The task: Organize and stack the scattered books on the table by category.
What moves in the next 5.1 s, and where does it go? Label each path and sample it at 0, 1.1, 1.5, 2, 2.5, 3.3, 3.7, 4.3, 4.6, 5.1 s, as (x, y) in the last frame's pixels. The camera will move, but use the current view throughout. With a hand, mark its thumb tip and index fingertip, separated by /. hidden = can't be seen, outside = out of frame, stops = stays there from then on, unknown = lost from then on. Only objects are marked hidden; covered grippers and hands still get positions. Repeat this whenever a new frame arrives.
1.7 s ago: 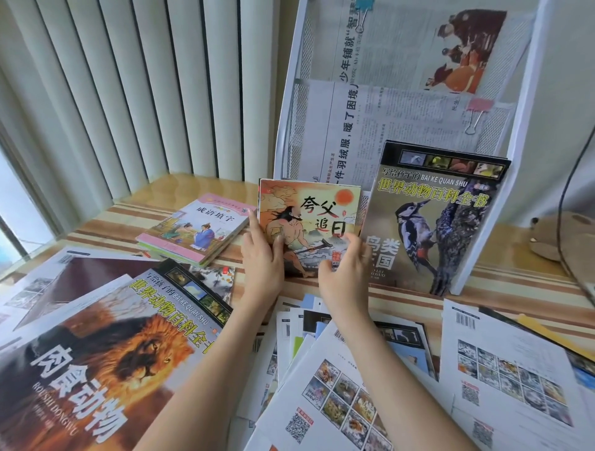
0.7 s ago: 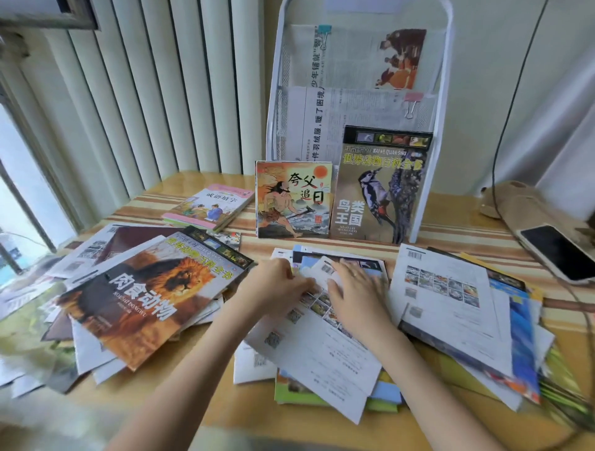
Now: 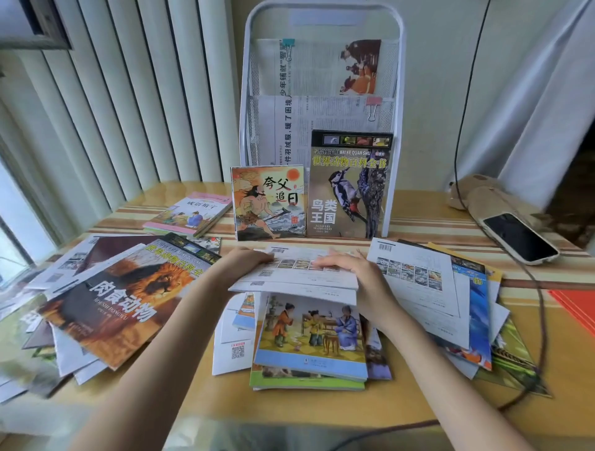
grey monkey and moon picture book: (297, 274) (322, 265) (315, 262) (320, 270) (319, 288) hidden hidden hidden hidden hidden
grey-green Shennong picture book: (416, 284) (394, 274) (397, 275) (392, 244) (360, 230) (322, 252) (299, 226) (268, 204) (272, 203) (272, 200)
left hand: (271, 257)/(267, 267) (303, 258)/(291, 259) (300, 256)/(282, 250) (306, 267)/(281, 231) (353, 216)/(347, 213) (302, 243)/(287, 224) (288, 226)/(273, 208) (250, 223)/(225, 202) (258, 230)/(231, 206) (262, 245)/(272, 237)
right hand: (321, 280)/(311, 261) (363, 304)/(367, 268) (372, 292)/(373, 273) (421, 231)/(414, 239) (389, 205)/(420, 169) (349, 232)/(370, 219) (320, 206)/(347, 192) (293, 205)/(301, 200) (294, 214)/(307, 205) (312, 238)/(322, 226)

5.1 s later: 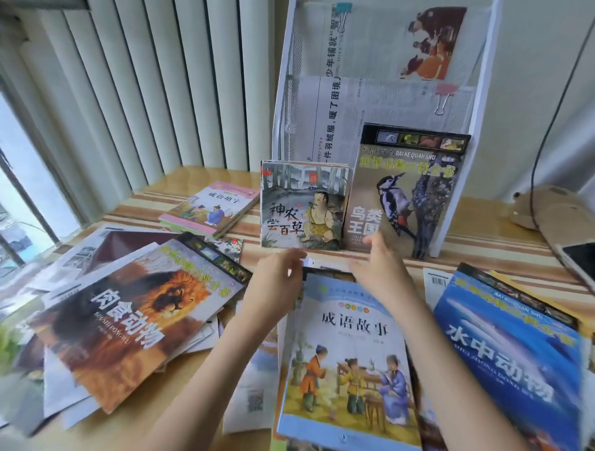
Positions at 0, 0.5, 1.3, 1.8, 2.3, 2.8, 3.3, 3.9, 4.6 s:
blue idiom story book: (351, 363) (344, 350) (254, 217) (225, 195) (214, 200) stops
lion cover animal book: (139, 316) (139, 316) (139, 316) (139, 316) (139, 316) (164, 326) (191, 309) (208, 278) (176, 301)
land animals book with camel cover: hidden (368, 318) (368, 318) (368, 318) (368, 318) (368, 318) (357, 339) (302, 318) (252, 260)
left hand: (291, 260)/(303, 250) (324, 296)/(314, 263) (230, 219)/(220, 216) (200, 203)/(192, 186) (179, 207)/(178, 201) (181, 282)/(144, 261) (195, 272)/(142, 244) (211, 218)/(205, 203) (244, 231)/(233, 201)
right hand: (351, 255)/(364, 240) (349, 309)/(371, 267) (282, 219)/(287, 211) (216, 212)/(221, 198) (236, 212)/(228, 207) (219, 287)/(236, 252) (288, 311)/(290, 272) (278, 240)/(276, 208) (267, 207)/(260, 185)

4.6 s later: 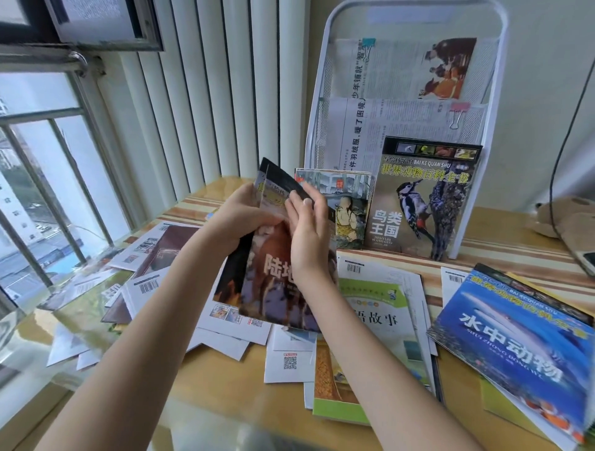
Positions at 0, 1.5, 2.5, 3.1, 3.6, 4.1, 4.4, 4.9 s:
land animals book with camel cover: (284, 256) (311, 341) hidden hidden hidden hidden hidden hidden
blue shark cover animal book: (516, 342) (400, 308) (429, 209) (419, 205) stops
pink idiom story book: hidden (519, 343) (519, 343) (519, 343) (519, 343) (500, 323) (460, 303) (359, 329)
left hand: (285, 221)/(276, 199) (352, 254)/(359, 271) (396, 217)/(377, 177) (390, 254)/(385, 204) (419, 238)/(412, 201) (497, 307)/(486, 266) (442, 274)/(436, 233) (350, 295)/(341, 258)
right hand: (304, 202)/(298, 185) (353, 268)/(354, 231) (445, 204)/(470, 193) (427, 229)/(474, 209) (475, 260)/(507, 239) (520, 301)/(537, 284) (503, 282)/(533, 270) (385, 305)/(400, 288)

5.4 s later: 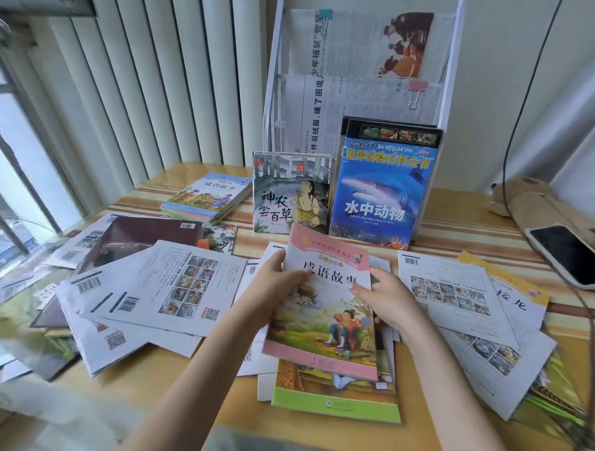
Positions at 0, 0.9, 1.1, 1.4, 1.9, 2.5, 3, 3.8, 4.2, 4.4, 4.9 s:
pink idiom story book: (324, 302) (199, 226) (195, 187) (210, 181) (211, 182) (209, 187) stops
bunch of picture books with snail maiden cover: hidden (343, 309) (343, 309) (343, 309) (343, 309) (343, 309) (332, 318) (322, 302) (322, 210) (345, 279) (318, 240)
left hand: (313, 272)/(307, 260) (165, 219)/(164, 214) (152, 200)/(153, 199) (189, 190)/(159, 179) (192, 195)/(170, 189) (265, 226)/(272, 219) (291, 256)/(285, 241) (315, 270)/(310, 263) (302, 234)/(298, 211) (314, 273)/(307, 275) (297, 234)/(298, 220)
right hand: (345, 280)/(348, 266) (217, 212)/(221, 204) (211, 175)/(227, 178) (214, 187)/(251, 178) (212, 193)/(232, 183) (332, 234)/(329, 222) (354, 283)/(374, 256) (339, 273)/(342, 250) (392, 233)/(347, 264) (369, 254)/(347, 263) (344, 243)/(346, 228)

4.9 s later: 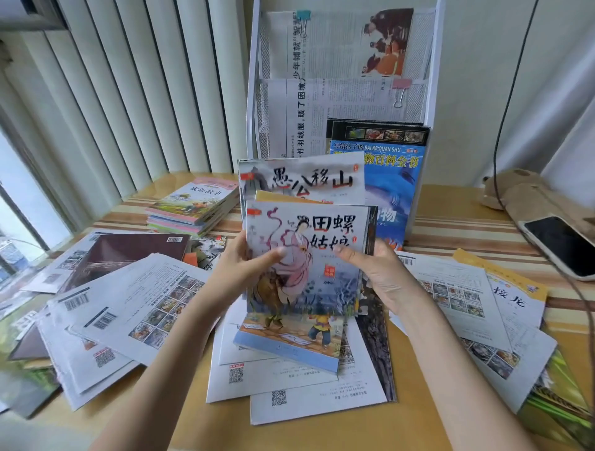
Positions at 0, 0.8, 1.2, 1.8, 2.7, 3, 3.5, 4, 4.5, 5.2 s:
bunch of picture books with snail maiden cover: (305, 251) (311, 286) (310, 293) (310, 293) (310, 293) (274, 320) hidden hidden hidden hidden
Dayu flood myth picture books: (460, 312) (457, 312) (466, 326) (476, 333) (361, 236) (312, 285) (316, 293) (311, 249) (285, 244) (272, 193)
left hand: (283, 245)/(284, 230) (301, 276)/(282, 265) (380, 290)/(379, 265) (431, 301)/(417, 283) (271, 213)/(295, 242) (270, 256)/(265, 275) (295, 265)/(288, 271) (283, 237)/(275, 214) (266, 261)/(256, 260) (259, 220)/(248, 214)
right hand: (333, 251)/(335, 235) (382, 300)/(417, 274) (421, 284)/(433, 302) (462, 327)/(465, 312) (382, 251)/(382, 244) (329, 278)/(341, 267) (337, 287)/(359, 258) (340, 253)/(347, 237) (321, 244)/(321, 238) (303, 216)/(315, 202)

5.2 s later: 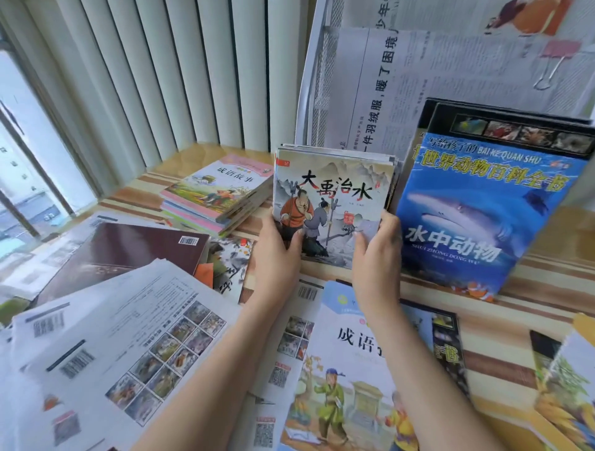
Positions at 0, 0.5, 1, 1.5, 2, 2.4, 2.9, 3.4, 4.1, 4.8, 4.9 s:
Dayu flood myth picture books: (330, 209) (333, 221) (321, 259) (321, 259) (321, 259) (321, 259) (321, 259) (321, 259) hidden hidden hidden
bunch of picture books with Chang'e cover: (139, 363) (139, 363) (121, 372) (127, 364) (133, 330) (213, 290) (360, 358) (344, 299) (339, 210) (328, 214) (328, 214)
left hand: (299, 229)/(285, 218) (259, 227)/(239, 191) (37, 330)/(22, 310) (54, 323)/(51, 286) (27, 280)/(33, 263) (180, 281)/(171, 239) (300, 335)/(368, 302) (310, 315)/(289, 283) (298, 239)/(269, 198) (318, 282)/(318, 248) (332, 310)/(323, 280)
right hand: (359, 232)/(379, 214) (316, 243)/(323, 232) (150, 329)/(211, 268) (173, 313)/(223, 290) (200, 291)/(210, 276) (257, 270)/(277, 230) (392, 344)/(364, 337) (351, 306)/(363, 297) (346, 235)/(387, 219) (404, 286)/(402, 280) (422, 304)/(418, 299)

